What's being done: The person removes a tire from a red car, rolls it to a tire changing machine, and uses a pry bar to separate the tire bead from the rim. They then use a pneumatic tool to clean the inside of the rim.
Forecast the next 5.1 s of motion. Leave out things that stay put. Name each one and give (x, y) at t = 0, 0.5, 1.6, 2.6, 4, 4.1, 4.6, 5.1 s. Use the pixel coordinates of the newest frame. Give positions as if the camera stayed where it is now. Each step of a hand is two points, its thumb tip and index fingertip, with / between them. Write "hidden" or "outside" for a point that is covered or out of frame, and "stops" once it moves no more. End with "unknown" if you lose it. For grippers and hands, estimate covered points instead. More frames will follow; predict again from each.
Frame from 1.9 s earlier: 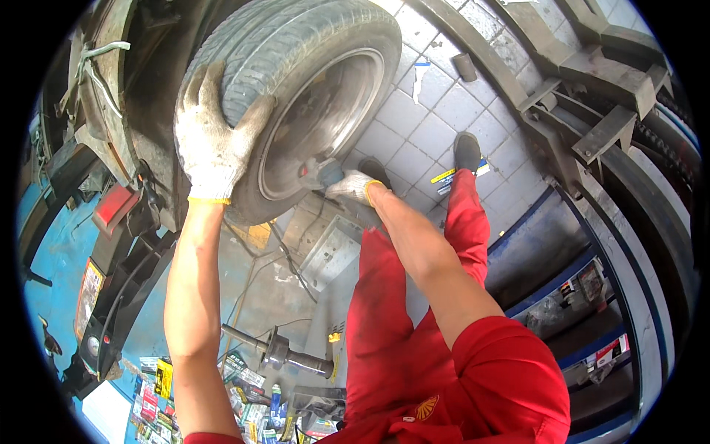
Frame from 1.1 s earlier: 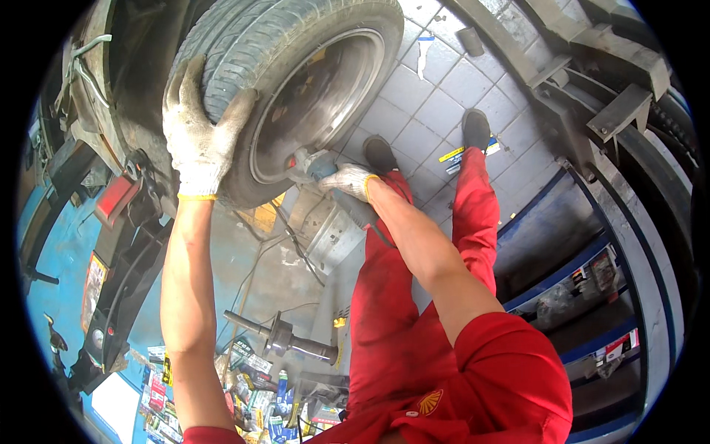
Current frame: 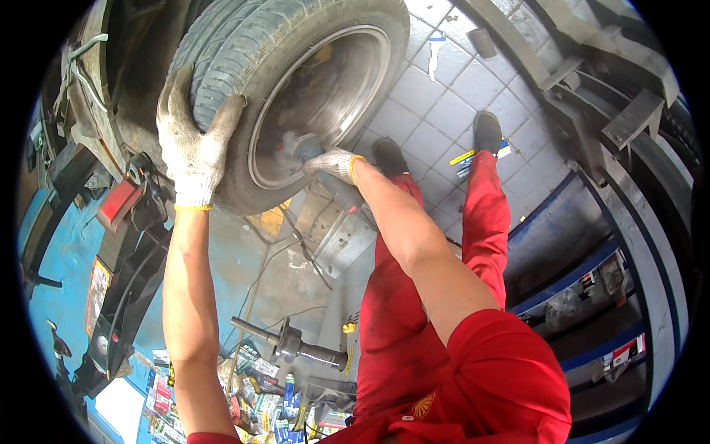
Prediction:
car tire on silver rim: (288, 91) (280, 91) (278, 99) (276, 58) outside outside outside outside
handheld power grinder: (306, 149) (332, 133) (323, 160) (370, 66) (370, 8) (368, 17) (369, 20) (360, 27)
left hand: (237, 98)/(190, 66) (225, 105)/(179, 79) (218, 123)/(173, 101) (269, 32)/(210, 14) outside outside outside outside
right hand: (309, 166)/(314, 161) (324, 157)/(332, 148) (329, 179)/(332, 178) (389, 76)/(392, 67) (385, 10)/(387, 6) (384, 14)/(387, 11) (386, 28)/(388, 18) (377, 32)/(380, 24)

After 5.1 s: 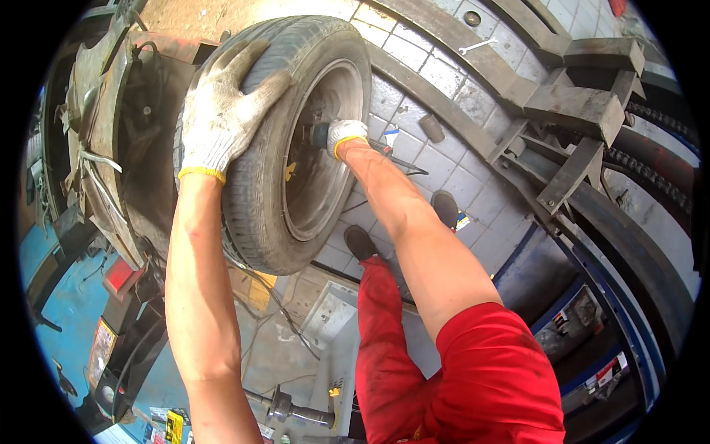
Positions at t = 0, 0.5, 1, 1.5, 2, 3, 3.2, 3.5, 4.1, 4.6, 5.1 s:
car tire on silver rim: (275, 142) (272, 147) (270, 147) (266, 150) (263, 153) (259, 162) (258, 162) (256, 165) (257, 166) (254, 170) (255, 176)
handheld power grinder: (319, 134) (316, 134) (319, 139) (318, 136) (319, 151) (320, 148) (318, 147) (319, 151) (318, 162) (315, 157) (316, 154)
left hand: (277, 76)/(257, 43) (273, 86)/(251, 51) (263, 94)/(245, 57) unknown
right hand: (334, 139)/(336, 129) (329, 140)/(333, 132) (331, 141)/(335, 133) (331, 141)/(337, 131) (329, 157)/(334, 148) (333, 153)/(339, 144) (332, 151)/(337, 143) (333, 152)/(338, 144) (330, 168)/(335, 159) (326, 159)/(333, 152) (328, 159)/(334, 153)

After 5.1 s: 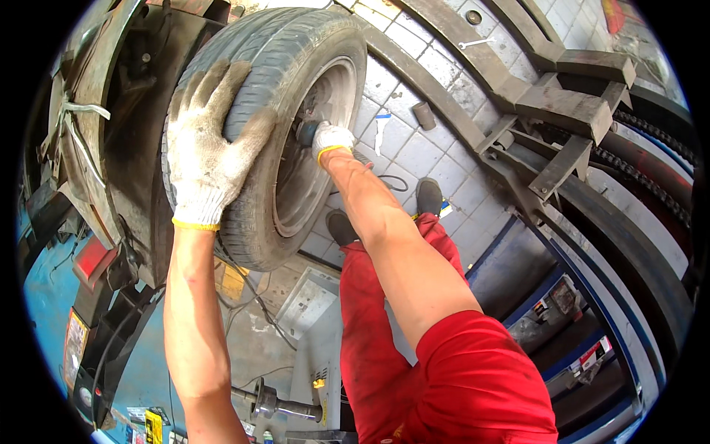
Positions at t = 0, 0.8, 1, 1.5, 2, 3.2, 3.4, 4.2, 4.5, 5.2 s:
car tire on silver rim: (268, 133) (271, 144) (265, 151) stops
handheld power grinder: (306, 132) (301, 154) (303, 153) (301, 156) (303, 150) (303, 154) (304, 149) (306, 157) (301, 159) (304, 169)
left hand: (263, 114)/(243, 65) (249, 158)/(229, 108) (243, 161)/(225, 111) (245, 170)/(223, 122) (237, 185)/(217, 136) (238, 182)/(218, 132) (235, 183)/(216, 132) (234, 191)/(214, 140) (234, 185)/(215, 134) (239, 174)/(220, 122)
right hand: (320, 137)/(325, 132) (312, 165)/(317, 156) (315, 162)/(320, 152) (313, 163)/(319, 154) (314, 161)/(322, 148) (314, 157)/(319, 153) (312, 162)/(321, 149) (317, 166)/(323, 156) (312, 166)/(318, 158) (318, 173)/(322, 165)

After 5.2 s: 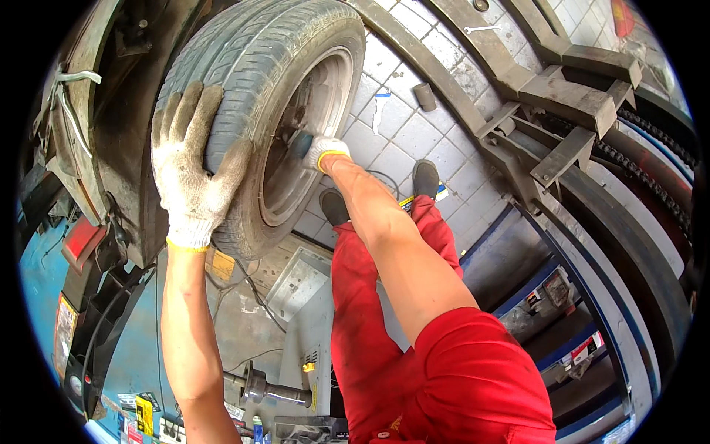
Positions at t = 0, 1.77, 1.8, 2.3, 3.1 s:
car tire on silver rim: (261, 120) (258, 143) (257, 142) (259, 150) (254, 159)
handheld power grinder: (300, 144) (295, 167) (294, 168) (287, 167) (287, 167)
left hand: (232, 140)/(215, 84) (198, 131)/(190, 117) (200, 132)/(188, 117) (207, 167)/(191, 128) (198, 183)/(184, 138)
right hand: (314, 149)/(318, 141) (300, 185)/(305, 150) (299, 187)/(304, 151) (290, 183)/(297, 174) (290, 179)/(295, 168)

